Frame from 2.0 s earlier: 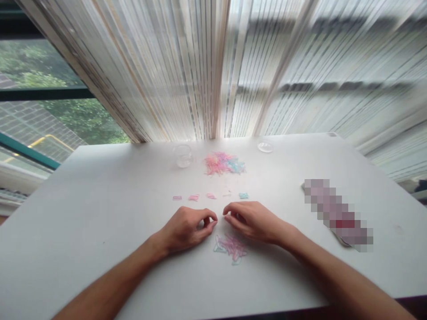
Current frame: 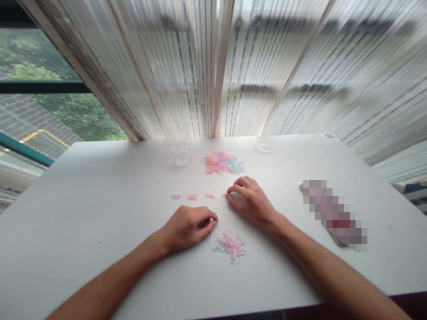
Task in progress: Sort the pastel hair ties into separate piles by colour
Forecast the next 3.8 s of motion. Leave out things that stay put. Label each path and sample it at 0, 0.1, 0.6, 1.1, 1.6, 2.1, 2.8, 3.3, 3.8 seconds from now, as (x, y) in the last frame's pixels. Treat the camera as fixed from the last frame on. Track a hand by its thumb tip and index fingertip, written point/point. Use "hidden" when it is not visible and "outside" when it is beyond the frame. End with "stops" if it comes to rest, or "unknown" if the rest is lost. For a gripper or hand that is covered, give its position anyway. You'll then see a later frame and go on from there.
pink hair tie: hidden hidden hidden hidden hidden (219, 232) (221, 229) (221, 235) (221, 220)
left hand: (212, 223)/(215, 224) (212, 223)/(214, 224) (213, 233)/(216, 231) (211, 236)/(215, 239) (211, 232)/(215, 234) (211, 232)/(217, 233) (214, 232)/(218, 232) (216, 235)/(219, 236) (216, 222)/(218, 223)
right hand: (229, 194)/(228, 196) (230, 193)/(228, 196) (237, 197)/(232, 197) (231, 241)/(229, 238) (231, 235)/(228, 235) (227, 235)/(224, 236) (227, 232)/(225, 232) (236, 222)/(234, 225) (230, 222)/(228, 226)

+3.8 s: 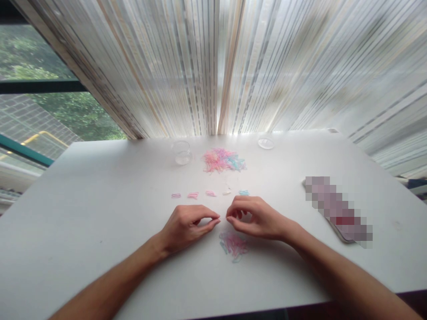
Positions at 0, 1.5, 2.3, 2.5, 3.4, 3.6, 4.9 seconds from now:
pink hair tie: (223, 219) (211, 194) (211, 194) hidden hidden hidden hidden
light blue hair tie: hidden hidden hidden hidden (226, 232) (226, 226) (245, 193)
left hand: (217, 220)/(219, 221) (207, 194)/(208, 194) (207, 201)/(210, 201) (215, 230)/(221, 228) (220, 231)/(223, 232) (218, 227)/(223, 228) (217, 225)/(220, 228)
right hand: (231, 221)/(229, 224) (231, 218)/(226, 221) (232, 217)/(227, 221) (235, 223)/(230, 226) (233, 229)/(234, 231) (233, 229)/(232, 231) (253, 196)/(252, 198)

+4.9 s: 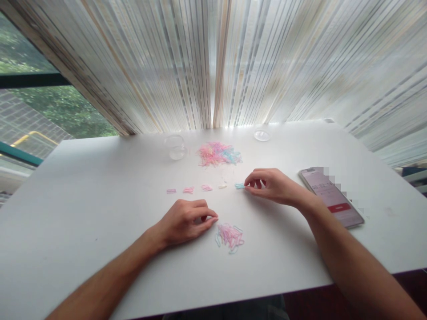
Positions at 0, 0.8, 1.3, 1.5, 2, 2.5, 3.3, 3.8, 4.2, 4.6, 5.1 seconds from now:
light blue hair tie: hidden hidden hidden hidden hidden hidden hidden (222, 225) (221, 222) (222, 218) (220, 214)
left hand: (213, 218)/(216, 220) (213, 222)/(216, 223) (214, 224)/(216, 225) (213, 224)/(215, 224) (211, 231)/(218, 225) (217, 226)/(225, 221) (216, 226)/(220, 228) (217, 227)/(222, 227) (214, 224)/(219, 225) (214, 220)/(219, 219) (212, 216)/(216, 214)
right hand: (249, 188)/(247, 190) (247, 189)/(246, 190) (242, 191)/(242, 193) (243, 189)/(244, 192) (241, 191)/(236, 184) (241, 188)/(239, 185) (242, 191)/(239, 187) (240, 193)/(237, 193) (227, 220)/(228, 219) (224, 221)/(226, 222) (225, 216)/(225, 218)

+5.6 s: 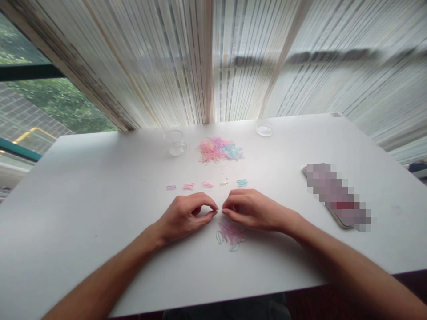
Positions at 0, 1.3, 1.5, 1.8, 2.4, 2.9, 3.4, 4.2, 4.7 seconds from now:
light blue hair tie: (220, 211) (221, 208) (236, 185) (245, 180) (243, 186) (242, 187) (242, 184) hidden hidden
left hand: (210, 213)/(216, 212) (211, 211)/(215, 211) (211, 211)/(215, 209) (210, 212)/(216, 211) (210, 213)/(217, 212) (215, 221)/(218, 218) (215, 222)/(219, 219) (216, 225)/(219, 225) (216, 225)/(223, 224)
right hand: (226, 212)/(224, 216) (226, 209)/(224, 210) (241, 189)/(240, 192) (250, 182)/(250, 185) (247, 187)/(253, 193) (247, 191)/(253, 193) (248, 185)/(252, 188) (232, 227)/(235, 228) (234, 225)/(237, 228)

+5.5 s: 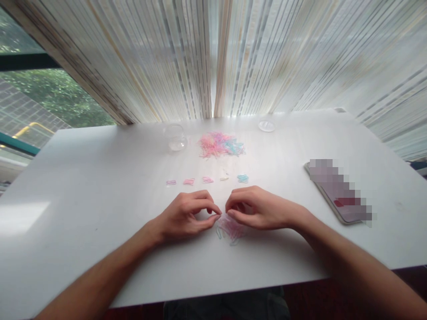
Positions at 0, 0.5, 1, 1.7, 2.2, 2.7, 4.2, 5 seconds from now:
light purple hair tie: (223, 214) (221, 207) (219, 203) (180, 178) (169, 183) (170, 183) (169, 184) hidden
left hand: (215, 215)/(221, 217) (214, 210)/(218, 207) (211, 203)/(216, 203) (173, 180)/(176, 178) (163, 185)/(163, 184) (164, 185)/(165, 184) (211, 224)/(214, 221) (208, 232)/(213, 236)
right hand: (233, 215)/(231, 219) (229, 211)/(228, 214) (226, 206)/(226, 209) (229, 205)/(225, 208) (227, 205)/(225, 209) (228, 205)/(225, 210) (238, 216)/(239, 221) (237, 212)/(241, 217)

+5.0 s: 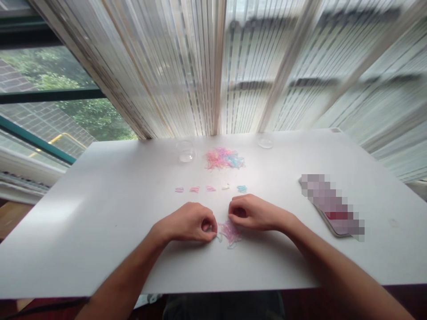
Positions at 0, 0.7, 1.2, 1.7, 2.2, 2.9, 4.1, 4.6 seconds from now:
light blue hair tie: (219, 236) (229, 193) (230, 200) (223, 203) (231, 203) (242, 190) (241, 189) hidden
left hand: (209, 235)/(213, 238) (221, 199)/(225, 197) (227, 204)/(226, 203) (219, 206)/(220, 206) (220, 207)/(221, 205) (219, 207)/(221, 207) (219, 226)/(221, 227) (219, 226)/(222, 226)
right hand: (235, 218)/(239, 222) (236, 198)/(237, 203) (237, 194)/(234, 197) (226, 204)/(229, 208) (236, 201)/(236, 204) (246, 192)/(248, 193) (233, 227)/(232, 228) (237, 226)/(234, 229)

